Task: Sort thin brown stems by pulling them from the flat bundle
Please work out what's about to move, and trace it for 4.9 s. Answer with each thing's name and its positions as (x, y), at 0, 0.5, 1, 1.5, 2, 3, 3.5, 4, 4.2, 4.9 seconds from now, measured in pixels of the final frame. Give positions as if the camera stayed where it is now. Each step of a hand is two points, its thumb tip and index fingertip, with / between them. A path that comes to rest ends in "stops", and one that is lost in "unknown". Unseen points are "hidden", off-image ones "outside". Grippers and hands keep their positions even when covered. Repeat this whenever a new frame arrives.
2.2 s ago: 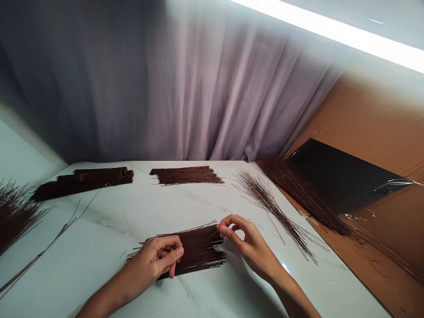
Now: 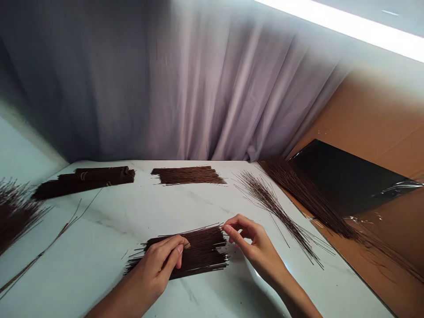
thin brown stem: (205, 236) (208, 239) (210, 231) (264, 192) hidden hidden hidden hidden hidden hidden
thin brown stem: hidden hidden hidden hidden hidden hidden (180, 208) (170, 221) stops
left hand: (186, 245)/(184, 264) (192, 246)/(189, 264) (197, 251)/(196, 278) (184, 244)/(188, 248) (181, 242)/(188, 247) (181, 240)/(187, 248) (174, 235)/(185, 236) (182, 229)/(186, 238) (179, 226)/(182, 240) (179, 223)/(179, 237)
right hand: (226, 223)/(225, 234) (229, 222)/(227, 229) (196, 254)/(187, 251) (272, 198)/(270, 197) (237, 194)/(236, 188) (238, 200)/(234, 198) (222, 224)/(215, 222) (207, 237)/(200, 238) (205, 241)/(197, 242) (201, 246)/(194, 249)

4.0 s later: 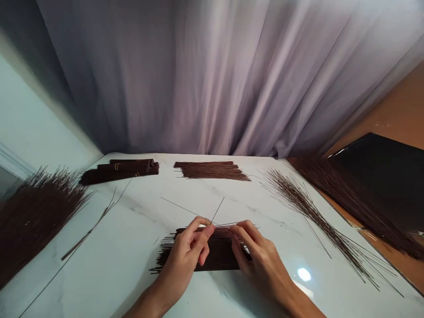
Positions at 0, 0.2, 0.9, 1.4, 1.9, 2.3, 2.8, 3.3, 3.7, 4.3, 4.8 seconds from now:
thin brown stem: (197, 215) (194, 214) (196, 213) (197, 214) (196, 214) (196, 215) (211, 226) (202, 220) (219, 237) (213, 233) (209, 227)
left hand: (212, 225)/(214, 233) (209, 222)/(210, 235) (208, 219)/(207, 231) (208, 219)/(206, 232) (208, 220)/(206, 234) (209, 220)/(207, 234) (224, 250)/(219, 268) (213, 227)/(212, 244) (229, 257)/(223, 274) (226, 249)/(226, 271) (218, 231)/(217, 250)
right hand: (237, 235)/(229, 235) (235, 239)/(226, 238) (231, 244)/(223, 245) (230, 245)/(223, 245) (230, 245)/(222, 246) (231, 245)/(224, 249) (237, 235)/(236, 247) (234, 244)/(228, 255) (247, 243)/(235, 242) (236, 243)/(235, 253) (239, 249)/(241, 259)

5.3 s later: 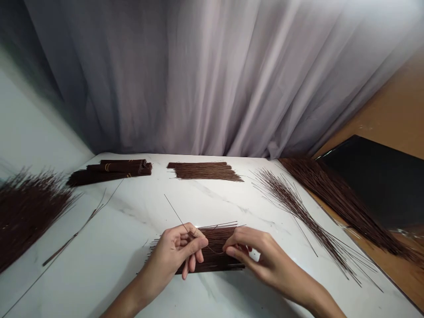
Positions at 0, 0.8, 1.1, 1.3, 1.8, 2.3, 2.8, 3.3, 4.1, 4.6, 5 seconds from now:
thin brown stem: (189, 233) (194, 240) (193, 225) (215, 242) (223, 237) (225, 231) stops
left hand: (208, 237)/(204, 247) (212, 245)/(204, 252) (220, 260)/(212, 261) (218, 253)/(209, 258) (214, 245)/(207, 256) (211, 242)/(205, 255) (212, 243)/(204, 254) (214, 246)/(206, 257) (206, 243)/(204, 262) (207, 243)/(204, 260) (210, 243)/(205, 259)
right hand: (229, 249)/(230, 258) (272, 208)/(261, 211) (213, 246)/(195, 233) (227, 233)/(216, 228) (245, 221)/(237, 208) (251, 221)/(246, 219) (255, 215)/(244, 212) (251, 217)/(247, 225) (249, 216)/(245, 223) (263, 209)/(253, 207) (246, 219)/(239, 213)

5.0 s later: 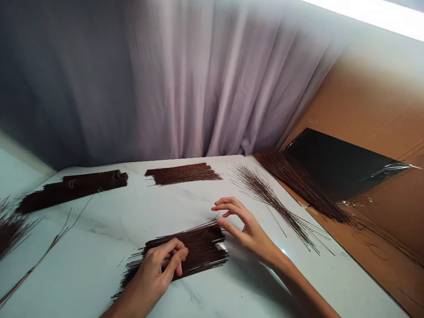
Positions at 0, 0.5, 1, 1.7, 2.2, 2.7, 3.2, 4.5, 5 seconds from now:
thin brown stem: (201, 231) (203, 234) (203, 231) (185, 222) (164, 219) (170, 223) (248, 197) hidden hidden
thin brown stem: hidden hidden hidden hidden hidden hidden hidden (178, 224) (168, 222)
left hand: (188, 246)/(186, 264) (188, 246)/(184, 262) (185, 245)/(182, 260) (181, 233)/(184, 245) (172, 227)/(177, 236) (174, 227)/(180, 237) (181, 250)/(185, 254) (170, 227)/(176, 236) (168, 223)/(173, 233)
right hand: (220, 216)/(214, 211) (220, 216)/(220, 224) (227, 213)/(221, 209) (188, 261)/(183, 258) unknown

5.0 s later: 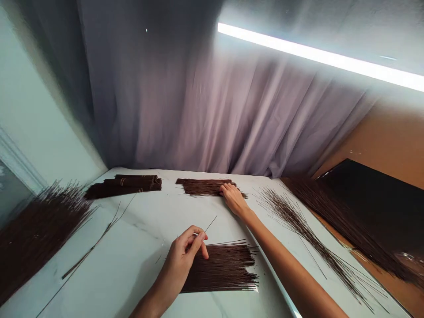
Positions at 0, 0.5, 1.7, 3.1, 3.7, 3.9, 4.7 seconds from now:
thin brown stem: (205, 231) (205, 233) (205, 232) (213, 243) (218, 246) (224, 261) (220, 248)
thin brown stem: hidden hidden (201, 228) (201, 232) (204, 236) (212, 245) (200, 241)
left hand: (207, 231)/(208, 242) (208, 233)/(209, 245) (206, 230)/(210, 242) (212, 240)/(212, 259) (215, 243)/(217, 261) (225, 258)/(226, 279) (220, 246)/(213, 261)
right hand: (218, 196)/(218, 189) (219, 195)/(218, 188) (222, 247)/(218, 251) (222, 256)/(224, 268) (228, 267)/(231, 277) (231, 251)/(234, 260) (241, 252)/(242, 261)

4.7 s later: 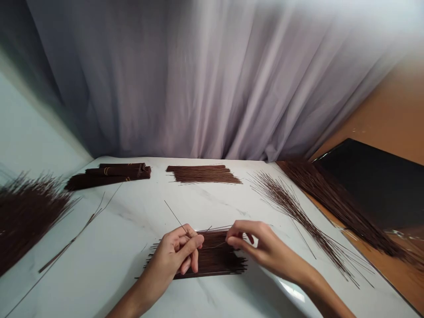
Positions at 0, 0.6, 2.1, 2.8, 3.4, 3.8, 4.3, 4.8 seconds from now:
thin brown stem: (207, 237) (219, 239) (209, 244) (233, 230) (190, 216) (299, 202) hidden hidden
left hand: (206, 235)/(200, 249) (208, 239)/(200, 253) (207, 244)/(201, 259) (210, 250)/(203, 266) (189, 222)/(193, 232) (195, 242)/(204, 247) (191, 235)/(199, 240) (193, 234)/(201, 238)
right hand: (229, 240)/(230, 248) (242, 217)/(243, 226) (220, 242)/(211, 236) (274, 207)/(269, 197) (181, 266)/(181, 268) (309, 205)/(308, 211) (254, 190)/(253, 188) (209, 177)/(210, 171)

